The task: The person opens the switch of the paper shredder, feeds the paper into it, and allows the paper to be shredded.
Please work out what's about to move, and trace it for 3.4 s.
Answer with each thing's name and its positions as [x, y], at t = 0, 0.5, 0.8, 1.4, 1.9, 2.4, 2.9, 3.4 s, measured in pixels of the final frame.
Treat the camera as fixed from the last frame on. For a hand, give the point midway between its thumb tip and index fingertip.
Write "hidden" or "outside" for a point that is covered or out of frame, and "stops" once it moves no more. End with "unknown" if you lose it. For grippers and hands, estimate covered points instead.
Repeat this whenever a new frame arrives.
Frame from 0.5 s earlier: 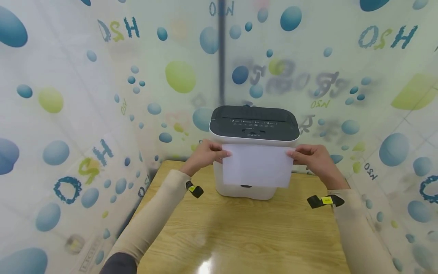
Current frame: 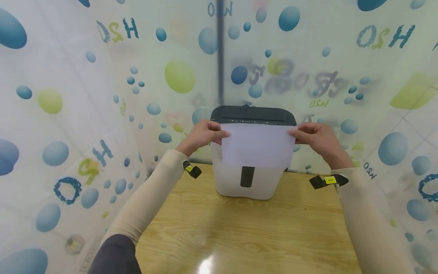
white sheet of paper: [257, 146] [258, 128] [258, 120] [260, 103] [259, 98] [257, 100] [256, 103] [254, 107]
left hand: [221, 138] [224, 118] [223, 110] [225, 96] [227, 90] [226, 91] [226, 95] [225, 100]
right hand: [286, 133] [286, 113] [286, 104] [287, 90] [285, 86] [282, 89] [281, 92] [279, 99]

